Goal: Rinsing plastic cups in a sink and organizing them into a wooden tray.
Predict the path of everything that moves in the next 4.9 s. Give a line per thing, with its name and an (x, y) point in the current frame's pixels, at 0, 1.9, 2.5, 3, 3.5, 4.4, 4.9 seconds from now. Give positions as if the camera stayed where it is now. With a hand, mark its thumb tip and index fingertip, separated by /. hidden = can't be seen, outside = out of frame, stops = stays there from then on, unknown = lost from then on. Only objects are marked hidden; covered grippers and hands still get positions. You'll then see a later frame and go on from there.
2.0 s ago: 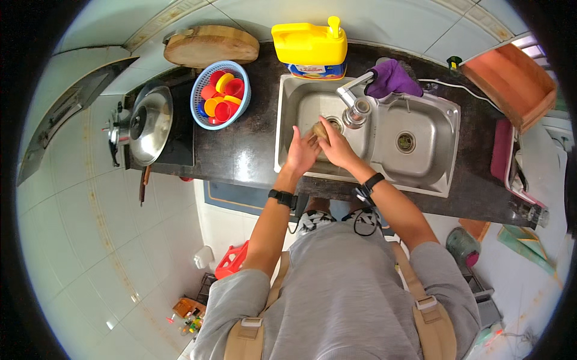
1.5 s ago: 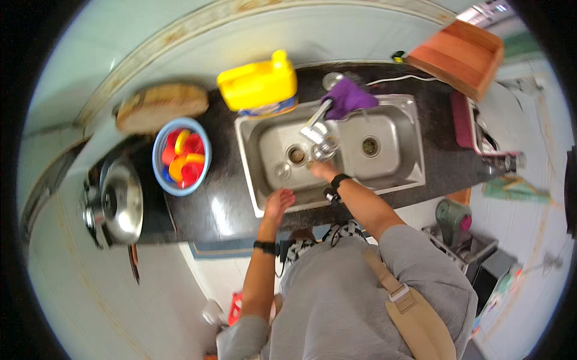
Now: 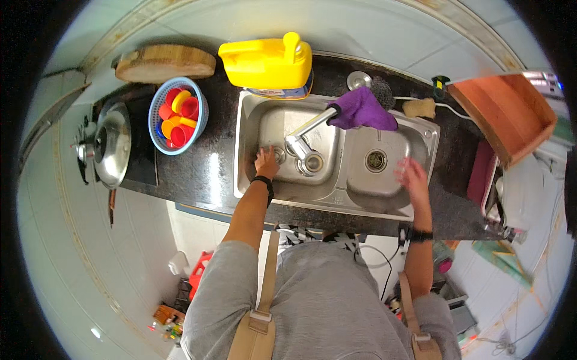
round metal sink strainer: (278, 156) (309, 161) (296, 162) (289, 171) (295, 166) (297, 171) (313, 177)
chrome swivel faucet: (299, 147) (305, 153) (276, 111) (280, 132) (304, 163) (335, 179) (424, 181)
left hand: (274, 162)/(270, 147) (319, 170)/(306, 158) (307, 167)/(292, 158) (300, 177)/(283, 168) (306, 171)/(290, 166) (305, 181)/(294, 168) (320, 189)/(309, 173)
right hand: (407, 165)/(404, 157) (330, 173)/(342, 141) (297, 107)/(307, 107) (299, 132)/(308, 124) (321, 167)/(332, 155) (349, 183)/(355, 167) (419, 170)/(425, 156)

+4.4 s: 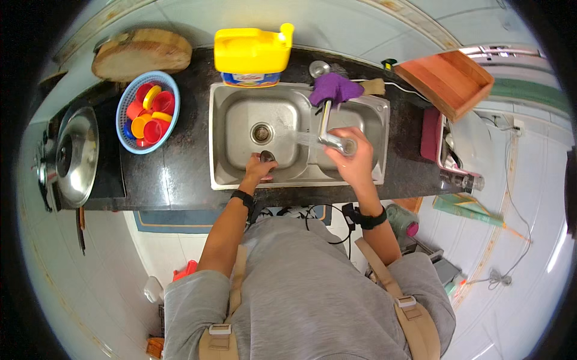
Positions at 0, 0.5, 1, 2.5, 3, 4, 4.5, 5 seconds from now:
round metal sink strainer: (267, 157) (287, 161) (286, 162) (302, 152) (293, 127) (292, 80) (292, 68) (292, 68)
chrome swivel faucet: (330, 138) (394, 135) (383, 145) (361, 150) stops
left hand: (277, 165)/(263, 157) (292, 169)/(277, 159) (291, 167)/(274, 158) (299, 160)/(280, 142) (275, 138)/(273, 127) (289, 78)/(286, 87) (280, 123)/(272, 124) (283, 185)/(274, 174)
right hand: (333, 147)/(336, 133) (384, 132)/(388, 120) (376, 145)/(382, 136) (325, 102)/(321, 107) (339, 134)/(334, 140) (370, 187)/(365, 187) (369, 169)/(370, 169) (347, 177)/(351, 155)

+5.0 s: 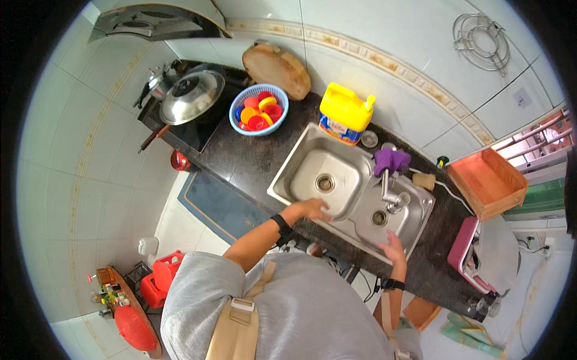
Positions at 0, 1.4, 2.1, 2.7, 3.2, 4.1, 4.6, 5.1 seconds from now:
wooden tray: (487, 183) (485, 181) (478, 181) (478, 190) (473, 248) (349, 353) (335, 315) (298, 243)
left hand: (321, 222)/(320, 213) (296, 207)/(294, 209) (281, 245)/(284, 248) (292, 233)/(296, 234) (342, 237)/(336, 245) (330, 319)/(326, 319) (319, 283)/(315, 275) (229, 178)/(234, 177)
right hand: (375, 248)/(387, 232) (526, 185)/(522, 198) (521, 172)/(511, 175) (512, 189)/(504, 192) (518, 262)/(515, 261) outside (291, 354)/(319, 341) (273, 294)/(283, 278)

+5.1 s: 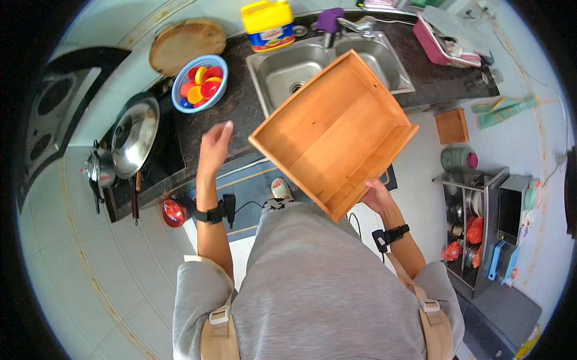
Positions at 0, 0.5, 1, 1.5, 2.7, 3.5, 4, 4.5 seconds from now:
wooden tray: (334, 135) (267, 141) (237, 145) (226, 142) (234, 145) (223, 138) stops
red plastic cup: (210, 89) (210, 89) (210, 89) (210, 89) (210, 89) (222, 83) (257, 71) (289, 66)
orange plastic cup: hidden hidden hidden hidden hidden (219, 93) (250, 78) (270, 67)
left hand: (234, 127)/(235, 129) (257, 194)/(265, 196) (215, 189)/(220, 190) (192, 189)/(194, 189) (211, 192)/(216, 196) (201, 99)/(200, 98) (198, 96)/(193, 101) (273, 62)/(272, 60)
right hand: (366, 183)/(355, 169) (285, 175)/(283, 170) (239, 177)/(241, 180) (275, 118)/(274, 119) (272, 112)/(276, 105) (231, 81)/(229, 75) (261, 76)/(258, 72) (292, 74)/(289, 70)

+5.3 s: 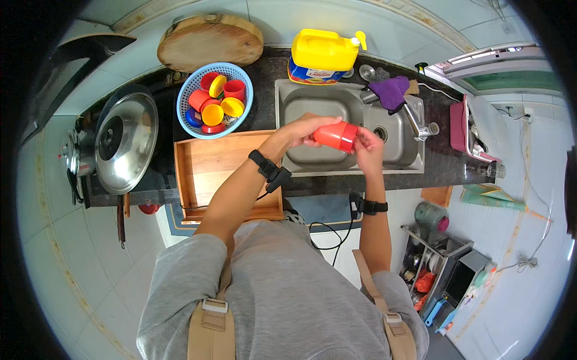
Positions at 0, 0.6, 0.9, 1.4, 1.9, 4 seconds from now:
red plastic cup: (349, 138) (365, 137) (357, 136) (365, 145) (365, 148) (387, 139)
orange plastic cup: (329, 134) (345, 125) (346, 128) (340, 138) (351, 139) (318, 160)
left hand: (339, 118)/(337, 131) (357, 127)/(349, 125) (357, 124)/(345, 120) (351, 122)/(347, 140) (359, 139)/(353, 123) (330, 170)/(323, 165)
right hand: (352, 137)/(350, 131) (372, 133)/(365, 125) (365, 123)/(355, 125) (363, 141)/(369, 130) (372, 133)/(360, 139) (404, 133)/(402, 128)

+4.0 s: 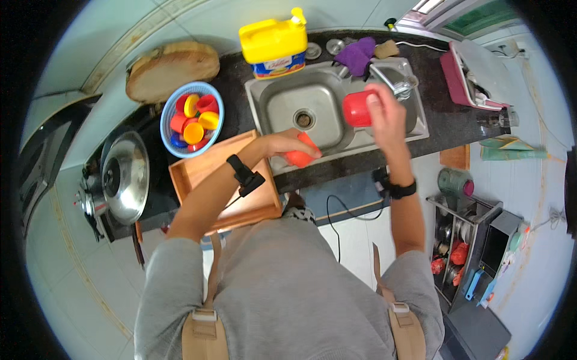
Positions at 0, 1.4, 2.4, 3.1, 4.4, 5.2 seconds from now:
red plastic cup: (359, 109) (343, 138) (238, 172) (203, 163) stops
orange plastic cup: (302, 150) (295, 138) (199, 182) (185, 171) stops
yellow plastic cup: (193, 133) (193, 133) (193, 133) (193, 133) (246, 130) (324, 137)
left hand: (313, 157)/(310, 154) (311, 133)/(306, 128) (209, 184)/(188, 176) (208, 187)/(197, 175) (192, 148)/(192, 147) (214, 202)/(212, 203)
right hand: (378, 98)/(376, 92) (343, 130)/(345, 120) (238, 178)/(239, 157) (215, 173)/(223, 157) (256, 126)/(263, 106) (322, 139)/(331, 128)

